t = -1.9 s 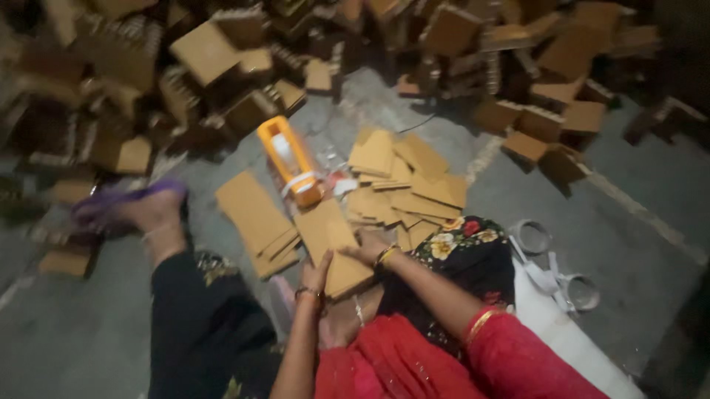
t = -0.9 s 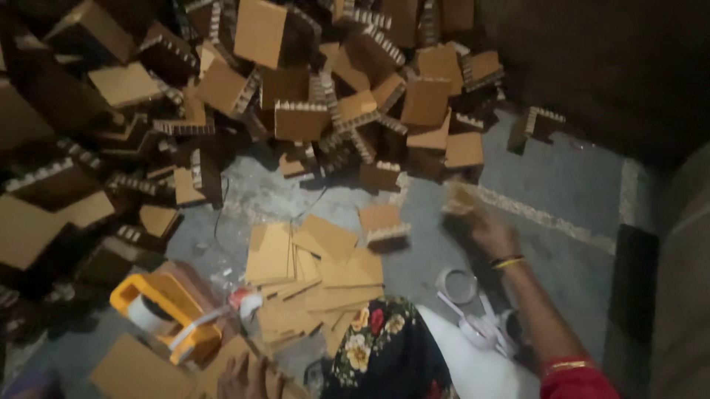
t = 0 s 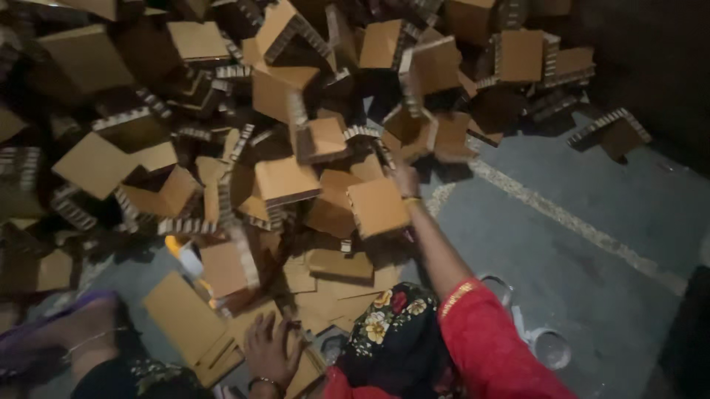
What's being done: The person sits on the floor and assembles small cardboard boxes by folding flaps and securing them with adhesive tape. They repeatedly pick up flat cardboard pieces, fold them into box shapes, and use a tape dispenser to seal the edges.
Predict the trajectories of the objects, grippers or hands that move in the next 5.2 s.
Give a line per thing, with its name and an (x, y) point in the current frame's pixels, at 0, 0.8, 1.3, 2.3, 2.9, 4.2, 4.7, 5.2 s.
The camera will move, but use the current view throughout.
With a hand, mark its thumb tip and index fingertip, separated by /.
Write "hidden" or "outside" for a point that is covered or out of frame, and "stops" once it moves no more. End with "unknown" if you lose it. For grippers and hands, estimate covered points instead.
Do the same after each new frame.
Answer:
honeycomb cardboard corner piece: hidden (295, 280) (295, 280) (275, 370) (265, 351) (323, 287) (315, 293) (254, 398)
left hand: (302, 342)/(287, 320) (305, 342)/(290, 317) (303, 324)/(289, 301) (128, 316)/(124, 311) (131, 296)/(125, 293) (184, 315)/(180, 302) (185, 311)/(184, 302) (175, 319)/(173, 311)
right hand: (389, 168)/(394, 160) (487, 120)/(500, 118) (422, 151)/(436, 128) (302, 348)/(290, 316) (293, 320)/(288, 301) (366, 249)/(381, 234) (366, 250)/(380, 234) (325, 311)/(326, 285)

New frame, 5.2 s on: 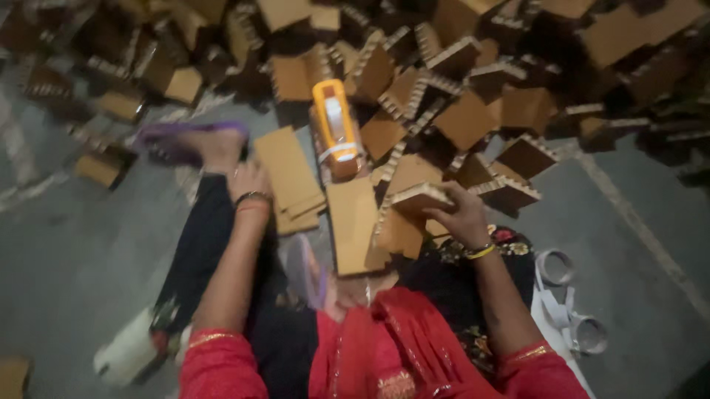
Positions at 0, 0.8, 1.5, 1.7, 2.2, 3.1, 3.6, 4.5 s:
honeycomb cardboard corner piece: (408, 217) (348, 248) (626, 205) (687, 259) (687, 259) hidden hidden hidden
honeycomb cardboard corner piece: (498, 191) (498, 191) (498, 191) (498, 191) (418, 200) (361, 252) (349, 243) (353, 237)
honeycomb cardboard corner piece: (406, 173) (406, 173) (406, 173) (406, 173) (406, 173) (406, 173) (406, 173) (496, 43)
left hand: (263, 175)/(262, 168) (363, 211)/(353, 184) (335, 188)/(327, 179) (343, 198)/(334, 183) (349, 207)/(340, 189) (358, 204)/(348, 191) (352, 236)/(351, 221) (337, 234)/(337, 220)
right hand: (426, 206)/(436, 185) (376, 235)/(373, 222) (618, 230)/(599, 215) (553, 224)/(554, 213) (425, 226)/(429, 224) (360, 244)/(357, 232) (354, 238)/(344, 210) (422, 158)/(439, 121)

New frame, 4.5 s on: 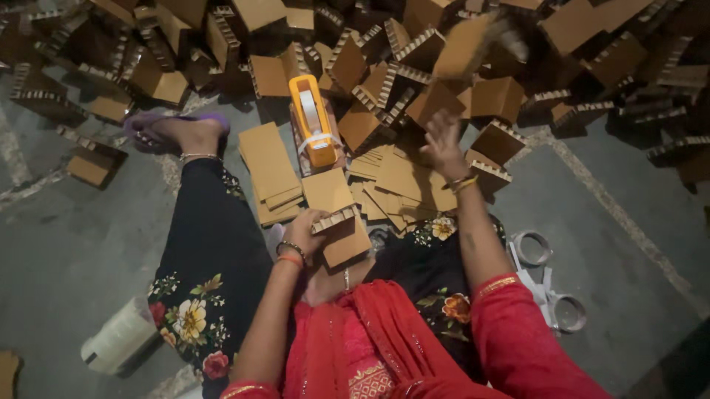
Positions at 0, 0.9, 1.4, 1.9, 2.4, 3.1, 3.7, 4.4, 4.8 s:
honeycomb cardboard corner piece: (341, 233) (347, 234) (343, 223) (340, 205) (350, 201) (354, 215) (337, 183) (339, 198) (347, 195)
flat cardboard strip: (332, 205) (332, 205) (325, 211) (325, 194) (333, 186) (343, 198) (311, 167) (316, 179) (328, 176)
left hand: (326, 231)/(327, 218) (334, 237)/(334, 218) (344, 225)/(328, 208) (323, 204)/(332, 184) (332, 208)/(340, 185) (337, 215)/(346, 205) (320, 203)/(301, 186) (327, 203)/(330, 180) (328, 200)/(332, 177)
right hand: (410, 158)/(426, 123) (356, 229)/(361, 196) (342, 220)/(348, 201) (332, 136)/(342, 141) (364, 196)/(377, 185) (371, 187)/(371, 179) (367, 183)/(363, 160) (353, 160)/(357, 173) (362, 193)/(367, 170)

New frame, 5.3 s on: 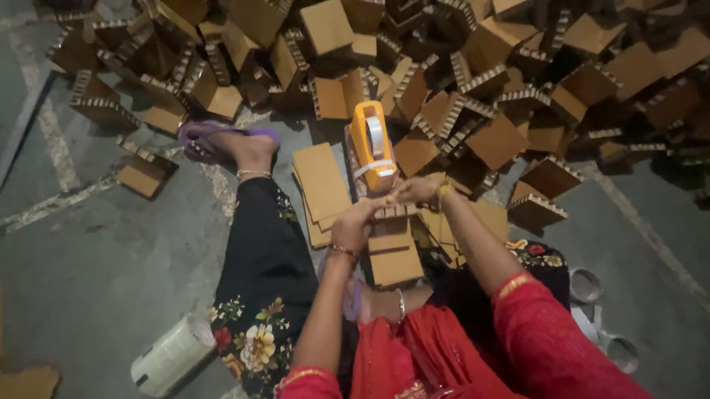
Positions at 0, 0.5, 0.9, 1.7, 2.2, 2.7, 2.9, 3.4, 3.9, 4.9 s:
honeycomb cardboard corner piece: (389, 223) (393, 225) (393, 218) (395, 217) (413, 220) (414, 29) hidden hidden hidden hidden
honeycomb cardboard corner piece: (409, 88) (409, 88) (409, 88) (409, 88) (409, 88) (409, 88) (414, 91) (404, 225) (390, 255) (387, 248)
flat cardboard strip: (389, 207) (392, 209) (394, 205) (406, 208) (414, 210) (414, 25) hidden hidden hidden hidden
left hand: (369, 222)/(381, 203) (388, 231)/(386, 200) (384, 225)/(387, 202) (382, 222)/(380, 196) (398, 238)/(393, 223) (370, 222)/(358, 203) (374, 225)/(360, 201) (368, 220)/(359, 200) (368, 216)/(361, 196) (374, 244)/(369, 227)
right hand: (392, 197)/(394, 198) (404, 226)/(404, 211) (383, 165)/(388, 168) (387, 187)/(382, 192) (439, 198)/(425, 198) (459, 75)/(447, 76) (401, 104)/(408, 81) (436, 211)/(437, 193) (410, 248)/(400, 233) (399, 236)/(402, 222)

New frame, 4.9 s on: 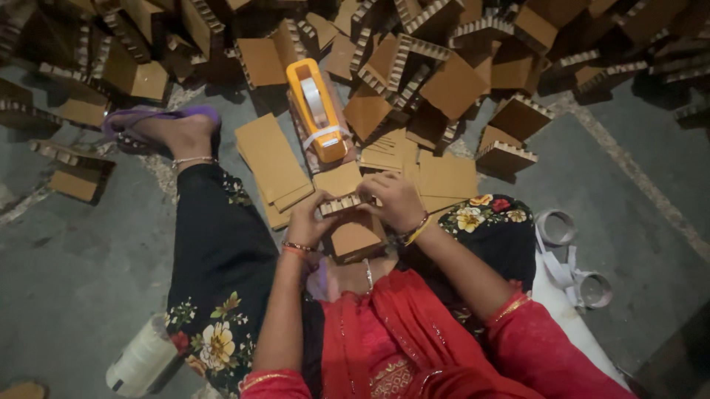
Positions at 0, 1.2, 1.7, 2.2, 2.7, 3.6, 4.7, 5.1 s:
honeycomb cardboard corner piece: (351, 222) (364, 216) (357, 209) (356, 206) (351, 191) (357, 194) (348, 194) (348, 189)
left hand: (340, 217)/(332, 199) (337, 222)/(341, 191) (355, 210)/(344, 191) (354, 202)/(341, 182) (334, 192)/(338, 170) (332, 192)/(341, 175) (331, 193)/(332, 173) (332, 189)/(330, 168)
right hand: (362, 207)/(363, 192) (371, 210)/(387, 186) (361, 200)/(364, 182) (355, 197)/(362, 177) (332, 120)/(342, 128) (350, 165)/(355, 168) (347, 146)/(347, 139) (359, 169)/(361, 172)

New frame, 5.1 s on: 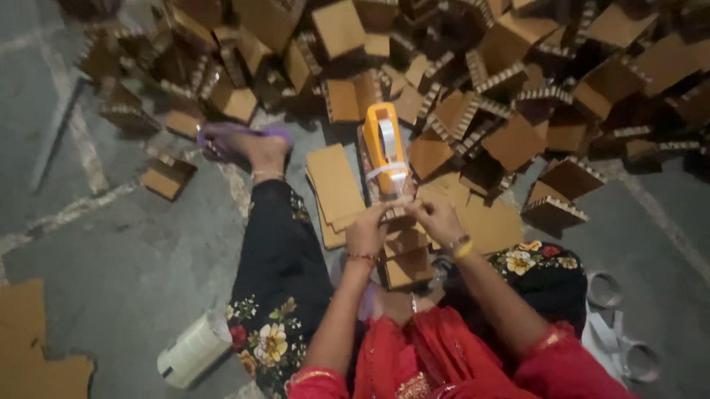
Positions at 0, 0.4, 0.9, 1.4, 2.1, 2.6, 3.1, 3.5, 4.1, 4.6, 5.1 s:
honeycomb cardboard corner piece: (402, 226) (406, 228) (408, 231) (405, 225) (404, 228) (406, 224) (411, 223) (425, 226) hidden hidden hidden
honeycomb cardboard corner piece: (352, 98) (352, 98) (352, 98) (352, 98) (352, 98) (352, 98) (352, 98) (352, 98) (355, 110) (392, 213) (409, 269)
flat cardboard strip: (399, 213) (406, 214) (403, 213) (404, 212) (404, 217) (404, 214) (411, 214) (423, 213) hidden hidden hidden
left hand: (387, 224)/(389, 204) (388, 227)/(396, 208) (392, 227)/(402, 215) (393, 232)/(395, 206) (387, 225)/(392, 210) (388, 225)/(382, 194) (392, 226)/(394, 210) (405, 233)/(399, 214) (399, 241)/(387, 214) (383, 229)/(377, 220) (392, 231)/(380, 209)
right hand: (413, 209)/(413, 212) (406, 220)/(414, 198) (407, 210)/(411, 214) (416, 232)/(417, 214) (409, 229)/(415, 237) (409, 222)/(401, 212) (407, 207)/(407, 207) (454, 228)/(451, 206) (368, 117)/(375, 106) (424, 196)/(416, 176) (436, 257)/(425, 244)

